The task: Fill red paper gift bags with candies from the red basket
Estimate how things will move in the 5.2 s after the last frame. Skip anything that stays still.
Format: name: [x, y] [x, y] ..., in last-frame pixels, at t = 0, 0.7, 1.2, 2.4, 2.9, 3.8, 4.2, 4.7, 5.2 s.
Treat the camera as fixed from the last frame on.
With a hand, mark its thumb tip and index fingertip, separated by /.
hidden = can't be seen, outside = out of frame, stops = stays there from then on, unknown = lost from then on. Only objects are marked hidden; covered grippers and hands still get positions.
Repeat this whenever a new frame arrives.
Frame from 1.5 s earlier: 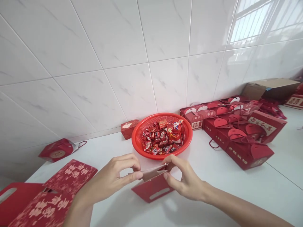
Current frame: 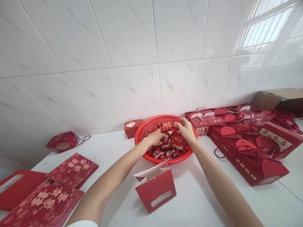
left hand: [162, 144]/[165, 139] [166, 134]/[161, 137] [161, 142]/[165, 144] [161, 126]/[162, 129] [169, 126]/[169, 120] [164, 140]/[166, 139] [161, 147]/[168, 140] [166, 130]/[167, 125] [163, 133]/[165, 125]
right hand: [176, 122]/[177, 122] [174, 122]/[178, 126] [173, 123]/[178, 127] [173, 124]/[179, 127] [172, 126]/[176, 129] [174, 126]/[180, 129] [174, 126]/[180, 129] [173, 123]/[179, 127] [171, 126]/[173, 128]

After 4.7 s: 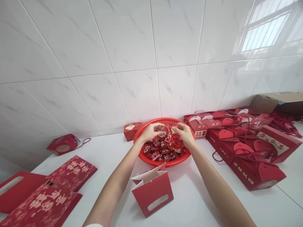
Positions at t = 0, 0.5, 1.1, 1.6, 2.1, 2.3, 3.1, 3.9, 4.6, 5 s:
red paper gift bag with window: [153, 192] [153, 192] [153, 192] [153, 192] [153, 192] [153, 192] [155, 193] [160, 181] [163, 184] [163, 184]
large red candy packet: [177, 140] [175, 140] [182, 133] [181, 133] [180, 136] [179, 137] [176, 140] [177, 138] [162, 157] [161, 153]
small red wrapped candy: hidden hidden hidden [154, 142] [145, 149] [137, 164] hidden hidden hidden hidden
left hand: [164, 133]/[165, 128] [161, 136]/[163, 129] [151, 149]/[157, 147] [154, 140]/[157, 137] [146, 143]/[147, 138] [134, 156]/[137, 153] [148, 174]/[154, 178] [154, 161]/[159, 157] [157, 175]/[158, 161] [156, 175]/[158, 157]
right hand: [171, 126]/[177, 130] [168, 130]/[170, 132] [179, 130]/[179, 130] [179, 130]/[179, 129] [176, 133]/[176, 132] [175, 135]/[175, 132] [171, 139]/[171, 137] [174, 138]/[173, 135] [156, 154]/[158, 156] [157, 155]/[162, 159]

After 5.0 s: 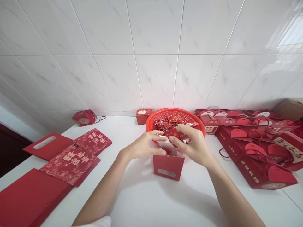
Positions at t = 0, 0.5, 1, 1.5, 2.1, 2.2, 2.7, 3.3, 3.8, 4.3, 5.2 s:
red paper gift bag with window: [169, 164] [168, 164] [169, 162] [169, 159] [173, 155] [173, 157] [172, 159] [174, 154] [173, 153] [174, 154] [172, 155]
large red candy packet: [173, 137] [171, 153] hidden hidden hidden hidden hidden hidden hidden hidden hidden
left hand: [167, 154]/[169, 140] [167, 154]/[170, 140] [166, 152]/[170, 141] [165, 141]/[167, 136] [162, 134]/[162, 124] [162, 134]/[161, 124] [159, 135]/[159, 133] [159, 132]/[162, 124] [159, 131]/[164, 129] [158, 132]/[161, 138] [156, 131]/[161, 133]
right hand: [171, 136]/[175, 141] [171, 136]/[170, 135] [184, 127]/[183, 125] [181, 130]/[181, 126] [177, 129]/[179, 133] [177, 129]/[179, 134] [176, 131]/[173, 132] [181, 126]/[180, 133] [180, 125]/[180, 132] [183, 127]/[182, 134] [185, 130]/[182, 141]

